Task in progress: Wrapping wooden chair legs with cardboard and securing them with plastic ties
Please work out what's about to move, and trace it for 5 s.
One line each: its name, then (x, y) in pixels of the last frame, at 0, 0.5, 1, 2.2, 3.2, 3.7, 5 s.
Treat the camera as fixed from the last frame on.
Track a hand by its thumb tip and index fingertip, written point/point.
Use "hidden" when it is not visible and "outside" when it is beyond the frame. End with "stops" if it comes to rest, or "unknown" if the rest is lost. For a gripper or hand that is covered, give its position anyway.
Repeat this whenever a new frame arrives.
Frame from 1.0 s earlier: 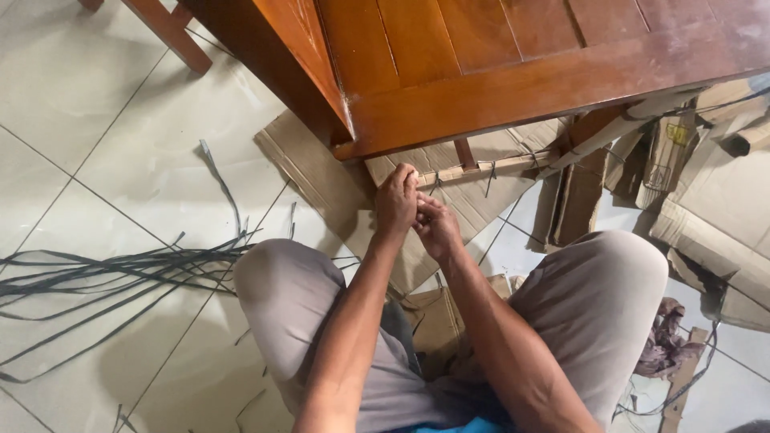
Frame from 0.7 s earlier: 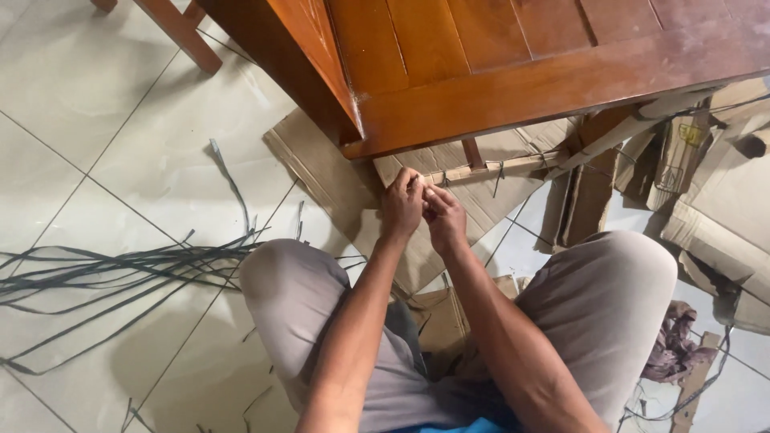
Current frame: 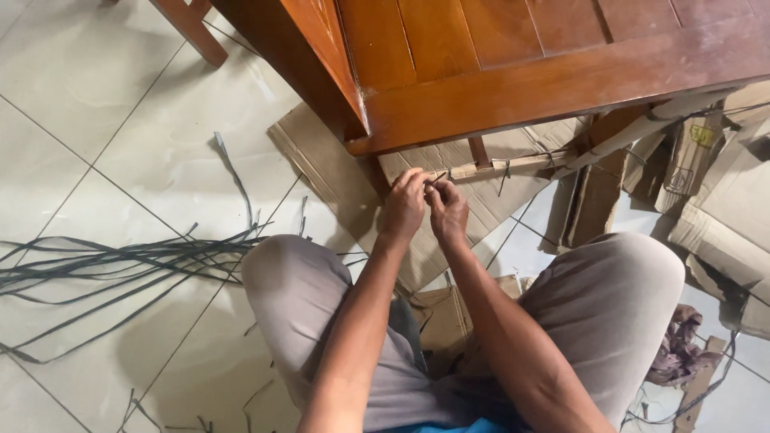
brown wooden chair: (467, 64) (467, 64) (467, 64) (467, 64) (467, 64) (467, 64) (519, 37)
black plastic tie: (430, 183) (427, 185) (424, 180) (423, 186) (423, 195) (428, 188) (458, 193)
left hand: (420, 187)/(431, 178) (421, 190)/(422, 187) (421, 191)/(423, 187) (419, 190)/(419, 189) (414, 186)/(416, 179) (423, 195)/(427, 186) (367, 136)/(395, 117)
right hand: (429, 189)/(427, 186) (429, 189)/(435, 186) (429, 189)/(427, 180) (424, 193)/(424, 188) (426, 211)/(425, 211) (445, 215)/(443, 213) (581, 102)/(646, 61)

